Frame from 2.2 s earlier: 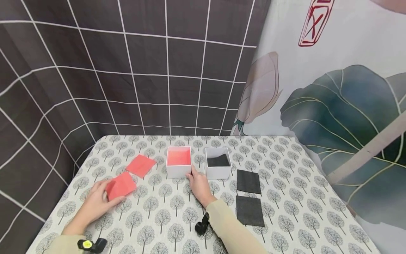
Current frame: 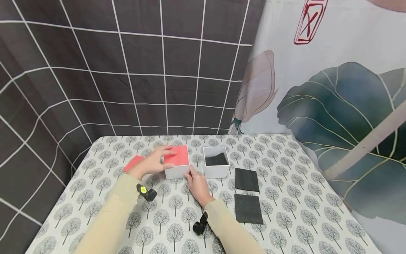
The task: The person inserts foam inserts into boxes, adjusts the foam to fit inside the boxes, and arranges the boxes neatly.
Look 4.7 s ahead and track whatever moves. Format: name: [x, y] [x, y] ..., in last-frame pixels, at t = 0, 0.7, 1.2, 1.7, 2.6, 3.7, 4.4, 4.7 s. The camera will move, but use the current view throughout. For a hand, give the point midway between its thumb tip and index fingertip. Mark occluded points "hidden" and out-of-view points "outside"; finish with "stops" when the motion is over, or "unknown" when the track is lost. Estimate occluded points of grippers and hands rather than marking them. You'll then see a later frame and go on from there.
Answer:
red foam square: [133, 164] [133, 164] [133, 164] [139, 166] [146, 169] [145, 163] [165, 154] [173, 155]
left hand: [177, 159] [174, 155] [174, 159] [154, 156] [147, 170] [147, 163] [171, 157] [177, 158]

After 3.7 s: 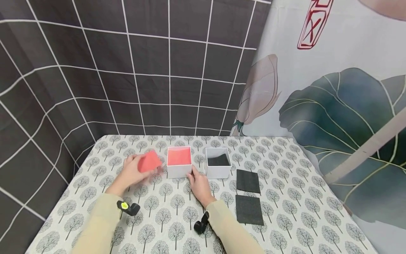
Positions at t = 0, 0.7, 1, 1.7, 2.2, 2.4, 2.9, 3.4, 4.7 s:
red foam square: [150, 162] [171, 152] [177, 154] [180, 155] stops
left hand: [150, 162] [174, 157] [180, 158] [182, 159] [177, 154] [177, 155] [177, 155] [175, 156] [212, 164]
right hand: [190, 170] [190, 170] [190, 170] [190, 170] [190, 170] [190, 170] [189, 171] [189, 170] [222, 187]

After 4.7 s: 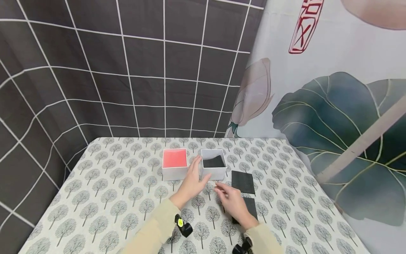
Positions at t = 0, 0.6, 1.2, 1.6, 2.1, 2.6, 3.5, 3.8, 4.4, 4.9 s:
black foam square: [250, 207] [242, 210] [244, 211] [244, 208] [243, 198] [233, 167] [216, 157] stops
right hand: [218, 188] [248, 204] [247, 215] [247, 212] [247, 200] [237, 173] [217, 160] [216, 160] stops

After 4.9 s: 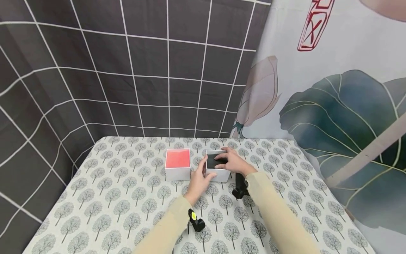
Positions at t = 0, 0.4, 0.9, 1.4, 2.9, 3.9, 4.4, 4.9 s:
black foam square: [240, 182] [240, 182] [240, 182] [245, 184] [240, 163] [220, 159] [217, 159] [214, 159]
right hand: [218, 163] [230, 155] [242, 171] [248, 187] [244, 166] [223, 163] [221, 164] [218, 165]

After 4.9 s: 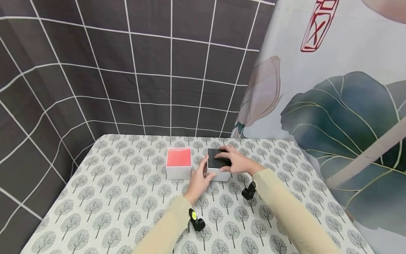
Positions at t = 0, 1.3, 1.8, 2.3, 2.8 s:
right hand: [220, 164] [222, 162] [228, 166] [227, 170] [217, 170]

